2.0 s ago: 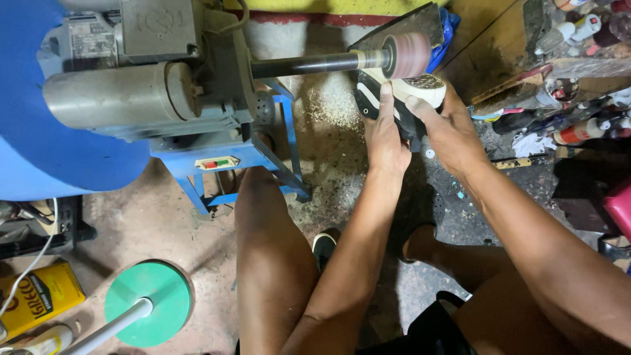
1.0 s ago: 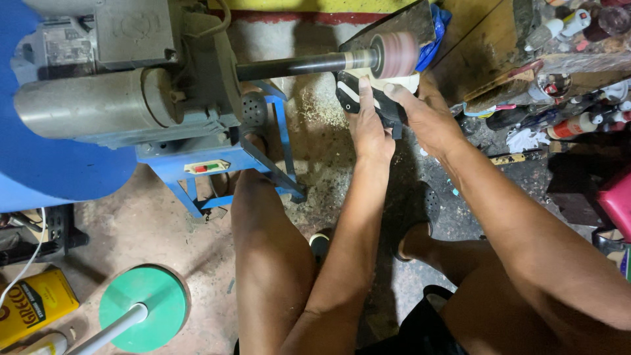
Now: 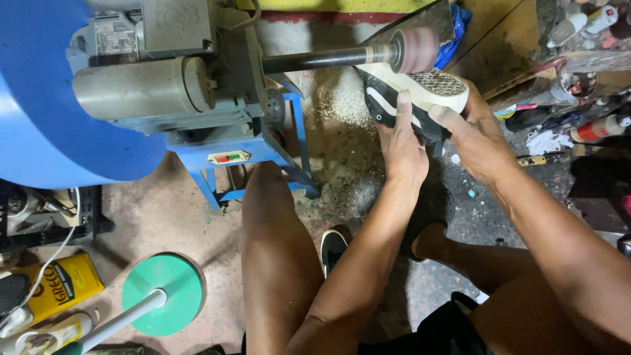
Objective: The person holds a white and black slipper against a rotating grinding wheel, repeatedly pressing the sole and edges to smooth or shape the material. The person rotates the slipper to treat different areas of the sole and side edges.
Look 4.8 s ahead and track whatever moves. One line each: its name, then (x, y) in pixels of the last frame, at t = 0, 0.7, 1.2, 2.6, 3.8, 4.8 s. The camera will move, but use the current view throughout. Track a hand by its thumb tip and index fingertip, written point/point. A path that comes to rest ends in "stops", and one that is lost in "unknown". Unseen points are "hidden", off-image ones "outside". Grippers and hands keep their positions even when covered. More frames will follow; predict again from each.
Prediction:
black sneaker with white sole: (412, 95) (388, 90) (380, 90) (387, 98) (381, 98) (413, 115)
left hand: (403, 99)/(390, 90) (364, 83)/(381, 72) (357, 81)/(375, 68) (364, 80)/(381, 70) (361, 84)/(380, 77) (372, 120)/(408, 118)
right hand: (433, 111)/(437, 79) (387, 95)/(398, 74) (378, 88)/(392, 69) (386, 99)/(410, 71) (380, 105)/(400, 81) (447, 110)/(424, 111)

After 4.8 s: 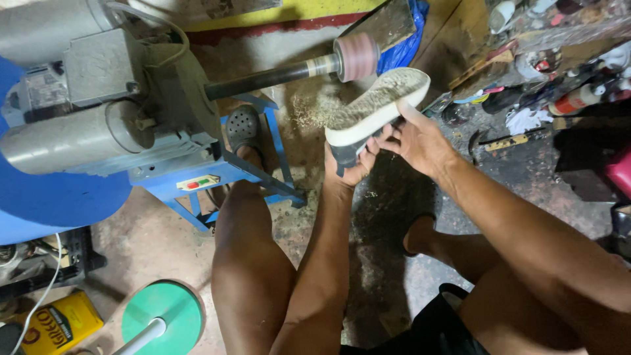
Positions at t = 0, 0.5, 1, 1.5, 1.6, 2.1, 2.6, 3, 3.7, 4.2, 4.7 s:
black sneaker with white sole: (375, 113) (392, 114) (407, 103) (398, 96) (396, 96) (389, 92) (398, 90) (410, 92) (414, 94) (409, 90) (412, 88)
left hand: (336, 123)/(371, 116) (356, 122)/(374, 125) (363, 116)/(360, 101) (345, 101)/(337, 85) (340, 101)/(333, 86) (335, 97)/(328, 80) (345, 93)/(337, 75) (361, 94)/(348, 74) (374, 97)/(356, 73) (371, 107)/(352, 77) (385, 100)/(359, 76)
right hand: (404, 104)/(385, 107) (416, 102)/(404, 94) (426, 97)/(419, 85) (407, 89)/(409, 77) (402, 88)/(406, 75) (397, 84)/(400, 74) (409, 79)/(410, 68) (427, 79)/(420, 69) (438, 83)/(426, 69) (434, 90)/(423, 72) (442, 79)/(423, 67)

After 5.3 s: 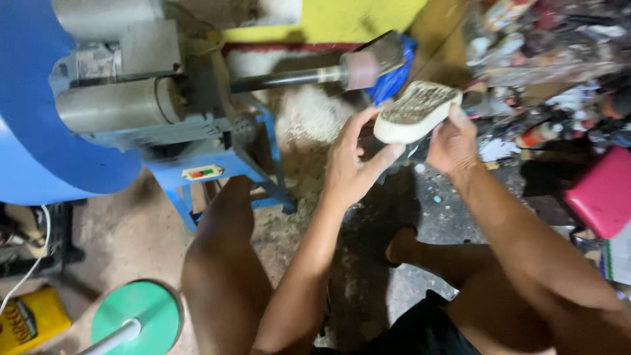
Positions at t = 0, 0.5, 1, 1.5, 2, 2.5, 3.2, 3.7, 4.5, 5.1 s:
black sneaker with white sole: (416, 113) (516, 145) (629, 165) (524, 260) (434, 283) (390, 228) (394, 201) (400, 216) (387, 225) (386, 219)
left hand: (398, 150)/(375, 109) (549, 271)/(544, 214) (594, 338)/(559, 260) (575, 311)/(509, 222) (400, 186)/(403, 158) (330, 165)/(362, 171) (356, 188)/(389, 192) (372, 222)/(375, 225) (375, 240)/(380, 234) (382, 243)/(383, 234)
right hand: (455, 104)/(424, 90) (545, 120)/(484, 97) (592, 209)/(555, 122) (527, 308)/(490, 206) (454, 326)/(424, 240) (438, 236)/(438, 194) (409, 217)/(402, 215) (410, 207)/(406, 205) (392, 217)/(389, 212) (389, 213)/(386, 201)

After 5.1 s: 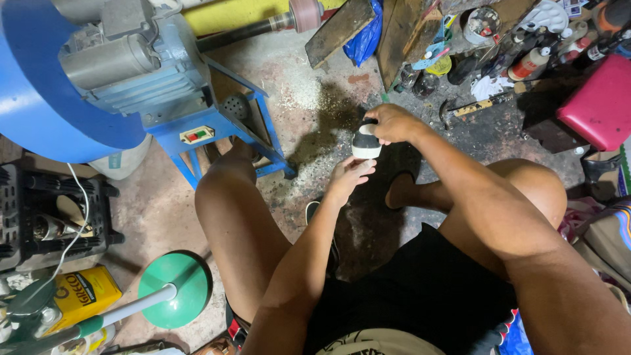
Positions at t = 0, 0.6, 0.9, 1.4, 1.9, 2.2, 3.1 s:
black sneaker with white sole: (367, 140) (375, 124) (386, 124) (375, 129) (354, 111) (348, 109) (343, 111)
left hand: (367, 162)/(369, 158) (375, 146)/(381, 146) (365, 163)/(351, 119) (376, 164)/(363, 99) (351, 140)/(341, 87) (350, 140)/(332, 83) (343, 135)/(327, 79)
right hand: (365, 129)/(364, 124) (374, 124)/(374, 116) (385, 125)/(382, 115) (401, 148)/(382, 85) (376, 141)/(366, 89) (371, 136)/(354, 88) (355, 137)/(353, 92)

